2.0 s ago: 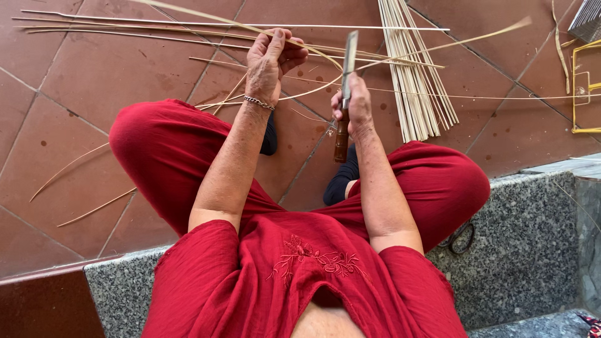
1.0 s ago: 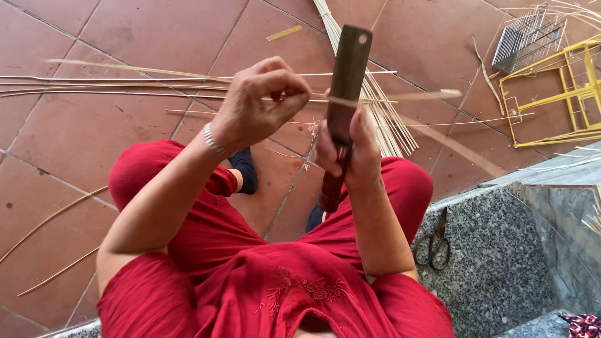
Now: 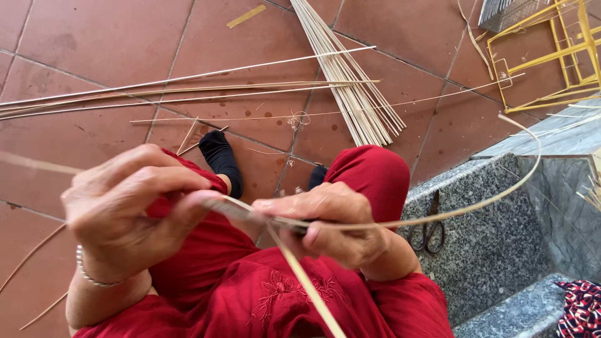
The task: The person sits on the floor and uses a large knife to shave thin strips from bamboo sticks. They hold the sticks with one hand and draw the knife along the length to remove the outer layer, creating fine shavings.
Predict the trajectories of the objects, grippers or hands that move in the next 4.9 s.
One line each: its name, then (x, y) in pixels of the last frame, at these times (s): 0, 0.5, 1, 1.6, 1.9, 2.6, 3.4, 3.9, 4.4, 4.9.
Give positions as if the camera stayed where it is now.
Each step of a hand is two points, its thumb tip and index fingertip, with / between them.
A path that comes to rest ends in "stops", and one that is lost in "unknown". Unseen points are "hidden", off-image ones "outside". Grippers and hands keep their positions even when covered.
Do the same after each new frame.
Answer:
large knife with wooden handle: (258, 218) (350, 140) (398, 94) (338, 101) (295, 99) (327, 80) (322, 70) (282, 78) (311, 68) (316, 73)
long flexible bamboo strip: (252, 208) (278, 158) (274, 125) (274, 112) (285, 115) (303, 95) (280, 104) (298, 113) (314, 122) (300, 154)
left hand: (223, 178)/(200, 172) (274, 161)/(240, 165) (242, 130)/(203, 136) (265, 111)/(233, 116) (274, 111)/(244, 116) (248, 103)/(227, 107) (258, 80)/(232, 87) (264, 79)/(242, 83) (241, 76)/(229, 82) (237, 79)/(209, 85)
right hand: (307, 237)/(278, 216) (371, 166)/(322, 146) (410, 121)/(361, 107) (360, 117)/(310, 92) (319, 110)/(280, 103) (353, 88)/(309, 88) (340, 61)/(296, 53) (302, 73)/(271, 81) (326, 55)/(294, 58) (330, 54)/(299, 56)

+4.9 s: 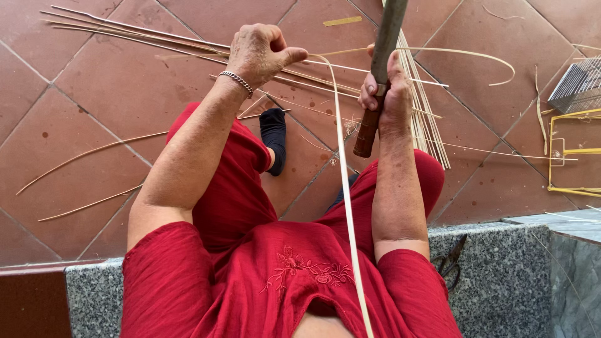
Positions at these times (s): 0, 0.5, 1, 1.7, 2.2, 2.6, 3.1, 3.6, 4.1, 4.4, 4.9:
large knife with wooden handle: (380, 70) (338, 85) (349, 87) (347, 96) (348, 104) (339, 142) (365, 91) (341, 93) (373, 81) (390, 78) (386, 73)
long flexible bamboo strip: (341, 141) (350, 166) (348, 177) (336, 197) (322, 203) (445, 92) (448, 21) (445, 35) (439, 41) (454, 46) (453, 49)
thin split bamboo sliver: hidden (428, 64) (441, 109) (452, 124) (475, 118) (491, 89) stops
left hand: (308, 57)/(281, 56) (320, 69)/(294, 74) (309, 76)/(291, 75) (300, 90)/(283, 89) (277, 96)/(281, 97) (253, 48)/(259, 48) (301, 68)/(305, 65) (309, 86)/(309, 80) (298, 89)/(297, 86) (272, 87)/(269, 83) (252, 80)/(252, 65)
right hand: (400, 55)/(370, 52) (351, 71)/(326, 76) (359, 73)/(336, 72) (354, 78)/(339, 81) (352, 87)/(343, 92) (321, 101)/(316, 112) (370, 79)/(357, 62) (343, 93)/(343, 65) (376, 76)/(376, 56) (394, 73)/(396, 53) (385, 71)/(389, 54)

